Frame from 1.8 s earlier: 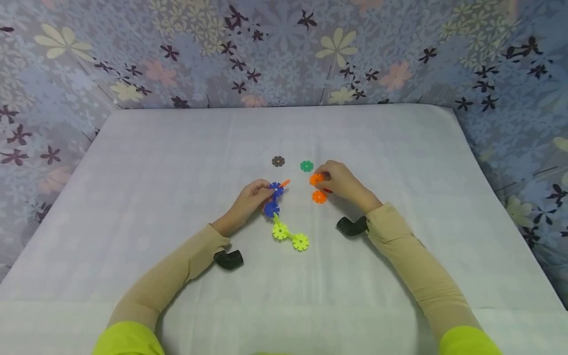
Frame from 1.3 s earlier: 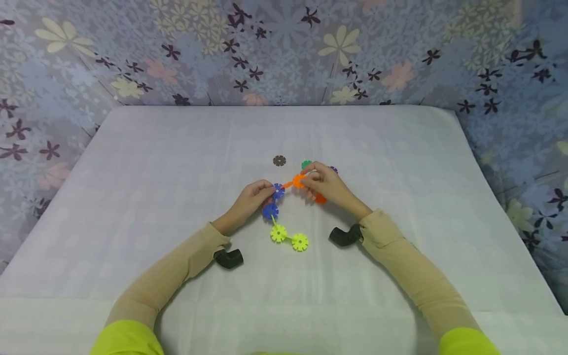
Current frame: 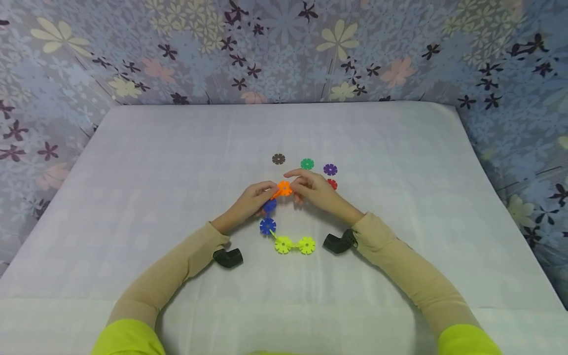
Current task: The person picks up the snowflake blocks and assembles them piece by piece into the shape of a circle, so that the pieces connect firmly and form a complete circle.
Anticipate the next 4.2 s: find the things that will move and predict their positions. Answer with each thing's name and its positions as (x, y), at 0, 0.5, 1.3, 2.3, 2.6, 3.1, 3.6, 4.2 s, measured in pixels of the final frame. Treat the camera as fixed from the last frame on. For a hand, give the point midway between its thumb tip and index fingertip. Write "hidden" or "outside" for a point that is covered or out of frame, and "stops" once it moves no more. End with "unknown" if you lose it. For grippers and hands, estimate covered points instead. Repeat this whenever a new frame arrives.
orange snowflake block: (284, 188) (279, 182) (282, 184) (279, 187) (279, 189) (277, 184) (277, 188) (274, 194)
orange snowflake block: (322, 197) (325, 197) (293, 185) (291, 187) (291, 189) (289, 178) (289, 185) (283, 186)
red snowflake block: (332, 184) (332, 184) (332, 184) (332, 184) (332, 184) (330, 183) (319, 182) (295, 187)
right hand: (296, 181) (322, 190) (301, 184) (299, 191) (297, 190) (331, 182) (318, 183) (302, 184)

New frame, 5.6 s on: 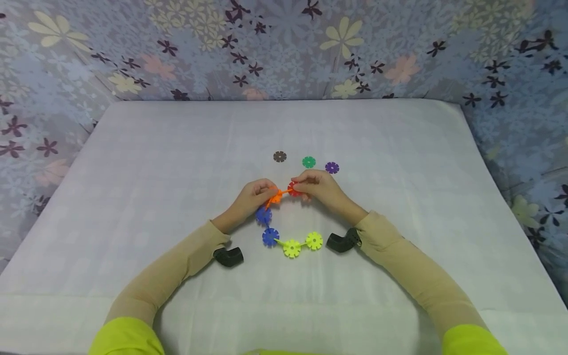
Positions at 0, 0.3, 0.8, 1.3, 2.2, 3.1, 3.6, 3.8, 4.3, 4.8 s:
chain of blue and yellow snowflake blocks: (271, 238) (271, 243) (266, 239) (266, 240) (266, 240) (282, 236) (282, 238) (281, 237) (281, 241) (280, 234)
orange snowflake block: (275, 198) (267, 201) (261, 199) (262, 200) (262, 200) (265, 201) (266, 202) (264, 202) (264, 204) (263, 197)
orange snowflake block: (284, 192) (275, 193) (270, 190) (270, 193) (270, 192) (271, 191) (272, 192) (271, 192) (271, 194) (267, 186)
red snowflake block: (295, 188) (284, 187) (278, 184) (279, 187) (279, 186) (280, 183) (280, 184) (280, 184) (280, 187) (273, 176)
brown snowflake block: (280, 156) (280, 156) (279, 156) (290, 181) (292, 182) (292, 180) (292, 183) (291, 183) (291, 186) (284, 172)
left hand: (285, 192) (286, 187) (282, 185) (282, 186) (282, 186) (283, 185) (285, 185) (284, 185) (285, 187) (278, 179)
right hand: (300, 185) (295, 179) (288, 174) (298, 186) (303, 183) (303, 182) (302, 186) (302, 188) (299, 188) (311, 174)

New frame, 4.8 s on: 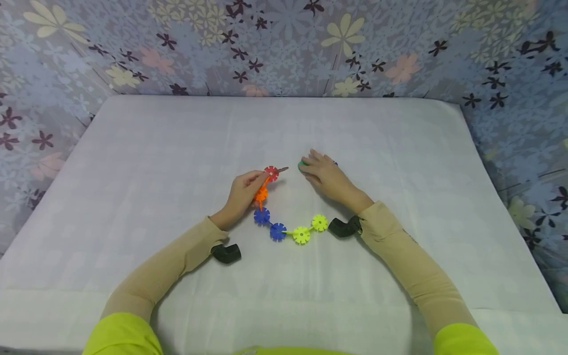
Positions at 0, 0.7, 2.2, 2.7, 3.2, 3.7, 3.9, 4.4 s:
chain of blue and yellow snowflake blocks: (278, 232) (278, 233) (278, 234) (275, 235) (277, 235) (288, 240) (289, 240) (291, 243)
orange snowflake block: (261, 194) (261, 196) (260, 199) (259, 198) (260, 198) (259, 209) (259, 212) (260, 214)
orange snowflake block: (265, 183) (266, 187) (266, 189) (265, 188) (265, 188) (263, 199) (264, 200) (264, 204)
red snowflake block: (272, 174) (274, 179) (275, 180) (274, 180) (273, 178) (270, 192) stops
brown snowflake block: (282, 170) (287, 178) (286, 180) (285, 180) (284, 176) (279, 185) stops
green snowflake block: (303, 166) (298, 177) (298, 179) (296, 180) (292, 173) (288, 180) stops
left hand: (277, 176) (280, 180) (280, 182) (279, 181) (279, 182) (280, 188) (285, 183) (289, 183)
right hand: (309, 172) (306, 175) (306, 179) (304, 180) (301, 174) (299, 179) (300, 179) (332, 154)

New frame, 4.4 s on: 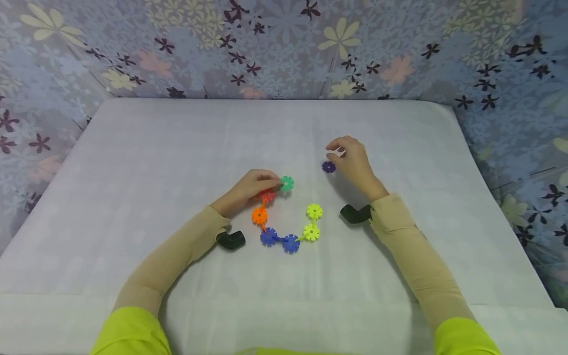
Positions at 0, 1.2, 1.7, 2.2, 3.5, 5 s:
chain of blue and yellow snowflake blocks: (291, 244) (303, 241) (297, 243) (300, 243) (303, 242) (308, 226)
purple snowflake block: (328, 167) (297, 182) stops
right hand: (330, 156) (308, 185) (305, 189) (303, 187) (300, 184) (311, 182)

